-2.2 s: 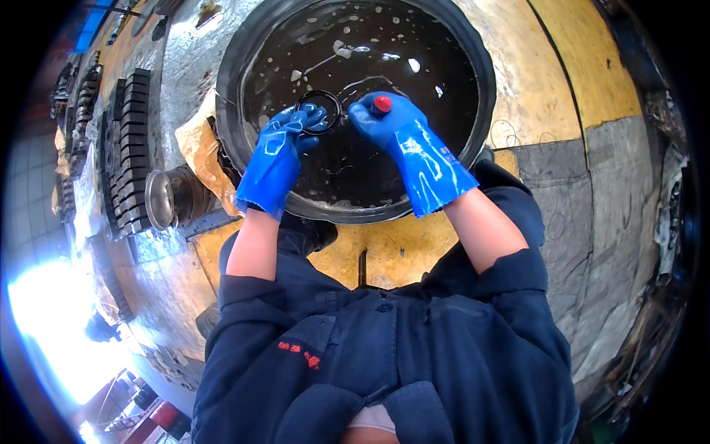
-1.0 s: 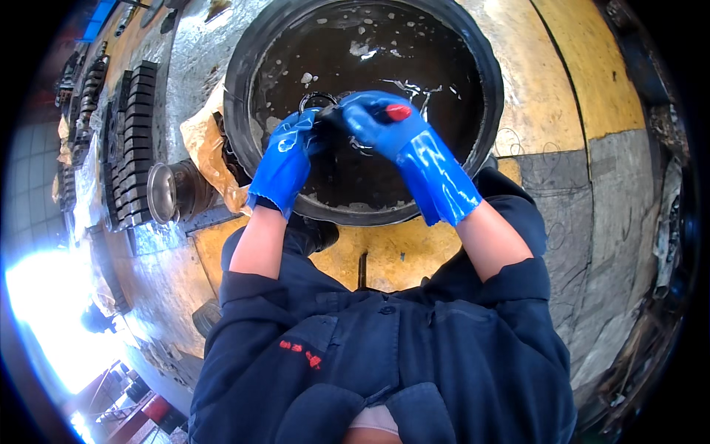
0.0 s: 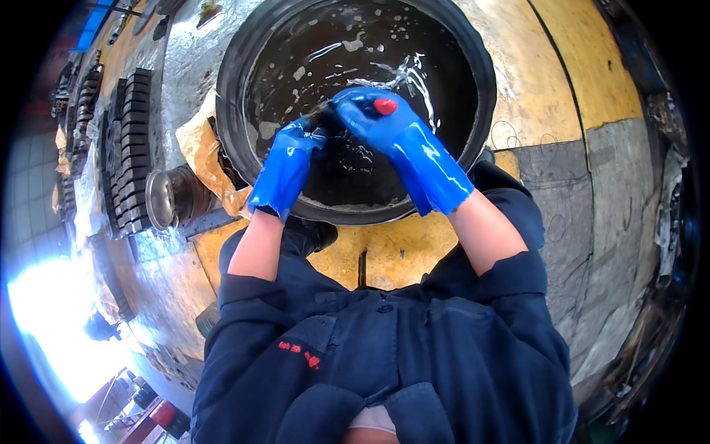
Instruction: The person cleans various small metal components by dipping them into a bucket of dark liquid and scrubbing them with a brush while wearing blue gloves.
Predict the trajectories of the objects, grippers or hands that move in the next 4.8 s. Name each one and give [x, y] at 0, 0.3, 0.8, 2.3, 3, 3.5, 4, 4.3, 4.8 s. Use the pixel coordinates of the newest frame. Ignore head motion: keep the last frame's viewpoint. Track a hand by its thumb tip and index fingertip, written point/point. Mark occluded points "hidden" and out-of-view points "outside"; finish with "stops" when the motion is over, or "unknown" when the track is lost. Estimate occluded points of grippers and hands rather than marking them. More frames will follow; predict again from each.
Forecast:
red-tipped scrubbing brush: [355, 111] [355, 105] [379, 97] [379, 92] [349, 130] [367, 124] [357, 124] [367, 112] [414, 143]
left hand: [326, 129]/[332, 121] [325, 129]/[329, 118] [332, 126]/[332, 117] [325, 121]/[327, 122] [327, 127]/[323, 124] [332, 125]/[324, 120] [308, 118]/[313, 120] [302, 119]/[312, 118] [306, 129]/[316, 121]
right hand: [344, 106]/[339, 103] [343, 97]/[336, 100] [367, 93]/[360, 99] [357, 94]/[357, 97] [339, 131]/[350, 124] [353, 123]/[350, 131] [343, 121]/[344, 130] [350, 113]/[350, 118] [388, 140]/[386, 133]

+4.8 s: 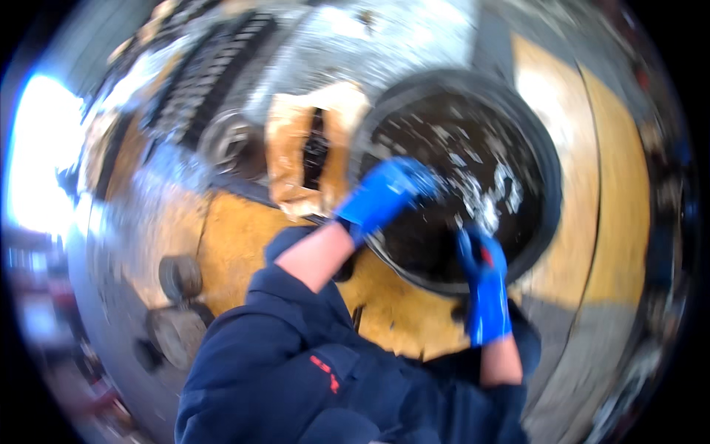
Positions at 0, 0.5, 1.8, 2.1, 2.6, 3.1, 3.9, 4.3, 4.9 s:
red-tipped scrubbing brush: [478, 251] [471, 266] [463, 263] [459, 262] [457, 265] [453, 266] [470, 233] [505, 204] [499, 197]
black metal ring: [430, 186] [437, 195] [438, 211] [437, 210] [315, 126] [316, 126] hidden hidden hidden
left hand: [422, 192]/[431, 191] [436, 201]/[432, 199] [440, 217]/[436, 211] [437, 213]/[435, 203] [314, 125]/[312, 126] [298, 136]/[298, 136] [421, 226]/[423, 190] [417, 228]/[426, 214] [428, 240]/[426, 240]
right hand: [462, 238]/[464, 231] [461, 259]/[464, 258] [453, 257]/[459, 258] [450, 256]/[458, 257] [450, 256]/[457, 261] [448, 259]/[454, 263] [467, 229]/[470, 231] [499, 203]/[497, 207] [494, 198]/[493, 200]

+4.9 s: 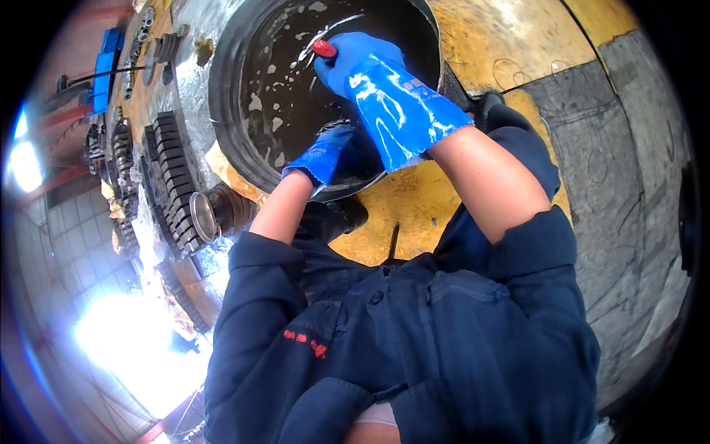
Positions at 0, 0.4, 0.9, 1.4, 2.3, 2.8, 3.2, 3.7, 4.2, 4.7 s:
red-tipped scrubbing brush: [327, 55] [318, 58] [315, 68] [317, 69] [342, 81] [305, 122] [329, 89] [327, 95] [337, 92] [306, 129]
black metal ring: hidden hidden hidden hidden [313, 131] [295, 122] [305, 114] [306, 116] [309, 117] [298, 132]
left hand: [357, 137]/[362, 137] [337, 147]/[339, 146] [336, 161]/[335, 151] [336, 143]/[344, 143] [309, 136]/[312, 133] [292, 125]/[300, 115] [299, 117]/[306, 114] [300, 120]/[306, 117] [303, 119]/[305, 117] [297, 122]/[305, 117]
right hand: [318, 65]/[334, 61] [315, 67]/[330, 64] [313, 75]/[327, 73] [316, 78]/[326, 77] [339, 88]/[348, 85] [291, 125]/[287, 116] [313, 92]/[321, 92] [309, 100]/[317, 98] [323, 99]/[334, 99] [296, 126]/[298, 119]

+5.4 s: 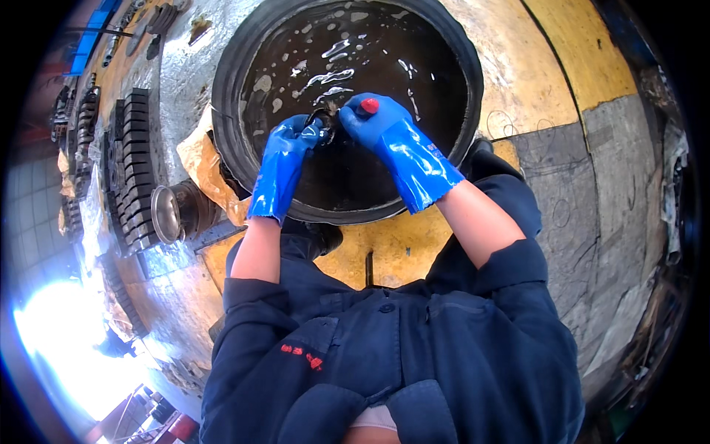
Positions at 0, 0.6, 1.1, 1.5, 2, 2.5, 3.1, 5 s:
red-tipped scrubbing brush: [354, 111] [361, 123] [349, 135] [363, 112] [355, 112] [358, 110] [354, 105] [360, 111]
black metal ring: [321, 127] [312, 109] [340, 137] [320, 127] [323, 125] [325, 119] [317, 117] [318, 119]
left hand: [319, 127]/[318, 123] [299, 111]/[302, 105] [337, 141]/[342, 125] [312, 123]/[318, 121] [317, 123]/[324, 121] [321, 119]/[321, 116] [308, 117]/[314, 113] [310, 115]/[316, 115]
right hand: [342, 114]/[348, 117] [342, 118]/[351, 128] [361, 142]/[361, 132] [351, 114]/[358, 112] [339, 113]/[344, 111] [344, 115]/[355, 117] [340, 106]/[343, 103] [355, 113]/[363, 113]

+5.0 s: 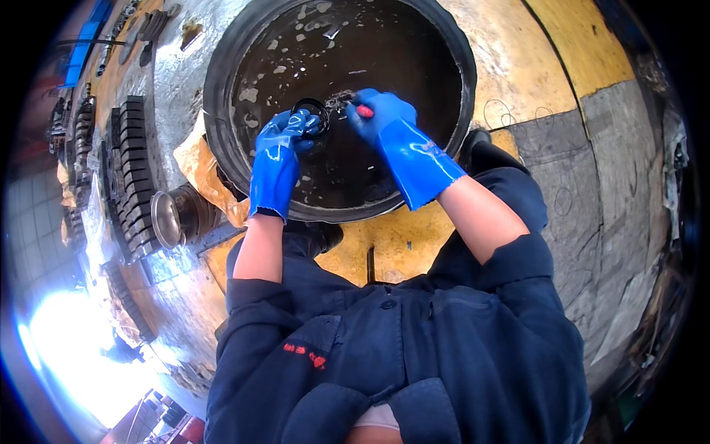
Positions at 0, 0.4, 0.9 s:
black metal ring: [309, 118] [314, 113] [315, 99]
right hand: [347, 109]/[355, 108] [343, 101]/[348, 109] [333, 115]/[342, 122]

